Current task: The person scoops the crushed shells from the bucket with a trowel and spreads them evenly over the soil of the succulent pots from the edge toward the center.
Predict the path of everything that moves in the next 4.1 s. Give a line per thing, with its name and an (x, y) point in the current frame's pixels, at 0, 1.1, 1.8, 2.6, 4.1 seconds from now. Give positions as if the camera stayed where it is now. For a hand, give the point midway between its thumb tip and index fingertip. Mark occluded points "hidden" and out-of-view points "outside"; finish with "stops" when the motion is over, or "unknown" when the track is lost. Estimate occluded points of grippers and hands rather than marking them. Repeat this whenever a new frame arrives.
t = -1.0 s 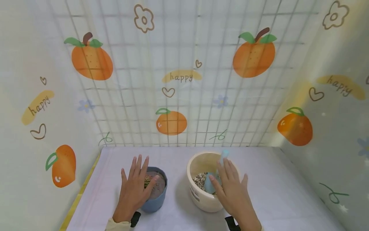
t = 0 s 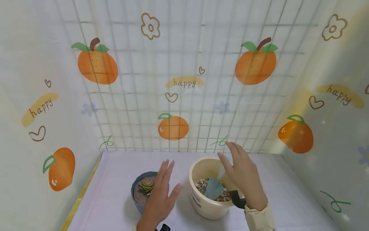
light blue plastic trowel: (219, 180) (210, 177) (208, 170) (209, 176) (209, 177)
left hand: (189, 168) (208, 173) stops
right hand: (232, 147) (220, 161) (220, 153) (220, 159) (221, 156)

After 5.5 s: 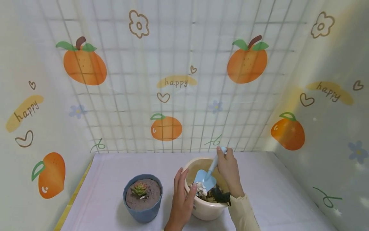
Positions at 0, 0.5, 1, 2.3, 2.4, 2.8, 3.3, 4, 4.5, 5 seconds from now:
light blue plastic trowel: (209, 173) (211, 168) (195, 160) (169, 167) (169, 167) (168, 169) (168, 168) (166, 171) (164, 169) (167, 165)
left hand: (203, 172) (198, 168) (180, 164) (146, 171) (146, 171) (144, 177) (144, 180) (143, 181) (143, 180) (143, 176)
right hand: (229, 147) (233, 145) (216, 137) (192, 143) (191, 143) (189, 145) (188, 145) (184, 146) (184, 145) (188, 141)

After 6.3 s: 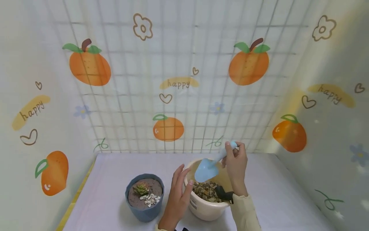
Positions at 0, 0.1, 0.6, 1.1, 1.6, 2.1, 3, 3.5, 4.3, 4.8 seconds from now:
light blue plastic trowel: (214, 162) (213, 164) (208, 172) (202, 177) (205, 179) (204, 182) (206, 178) (206, 177) (208, 176) (209, 174)
right hand: (237, 142) (234, 143) (220, 151) (213, 162) (216, 162) (215, 166) (218, 154) (224, 150) (226, 149) (227, 148)

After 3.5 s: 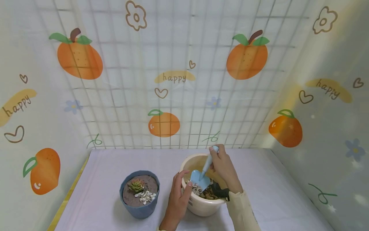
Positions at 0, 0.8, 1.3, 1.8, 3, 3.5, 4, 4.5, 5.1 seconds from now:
light blue plastic trowel: (203, 173) (205, 173) (206, 171) (206, 169) (184, 163) (174, 166) (173, 168) (170, 169) (168, 169)
left hand: (201, 172) (201, 172) (201, 172) (201, 171) (167, 163) (153, 165) (156, 166) (162, 170) (153, 174)
right hand: (221, 146) (223, 145) (224, 144) (226, 142) (207, 137) (196, 140) (193, 143) (191, 145) (189, 147)

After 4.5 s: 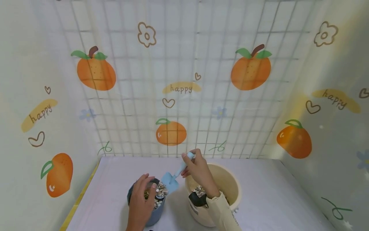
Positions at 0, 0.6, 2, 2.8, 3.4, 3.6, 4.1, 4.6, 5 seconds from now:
light blue plastic trowel: (175, 176) (174, 176) (170, 174) (170, 172) (171, 169) (171, 169) (174, 165) (183, 163) (203, 160)
left hand: (168, 177) (159, 180) (148, 187) (148, 188) (149, 188) (149, 188) (149, 187) (169, 172) (189, 172)
right hand: (196, 153) (194, 154) (191, 155) (192, 153) (194, 152) (194, 152) (197, 149) (209, 145) (229, 142)

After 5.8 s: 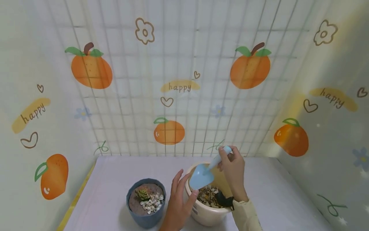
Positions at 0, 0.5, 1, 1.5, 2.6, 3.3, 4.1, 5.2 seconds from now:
light blue plastic trowel: (209, 168) (209, 172) (205, 182) (205, 182) (205, 184) (205, 186) (208, 182) (211, 177)
left hand: (204, 176) (210, 179) (210, 182) (209, 183) stops
right hand: (231, 147) (225, 151) (213, 166) (213, 167) (216, 168) (215, 169) (220, 158) (231, 150)

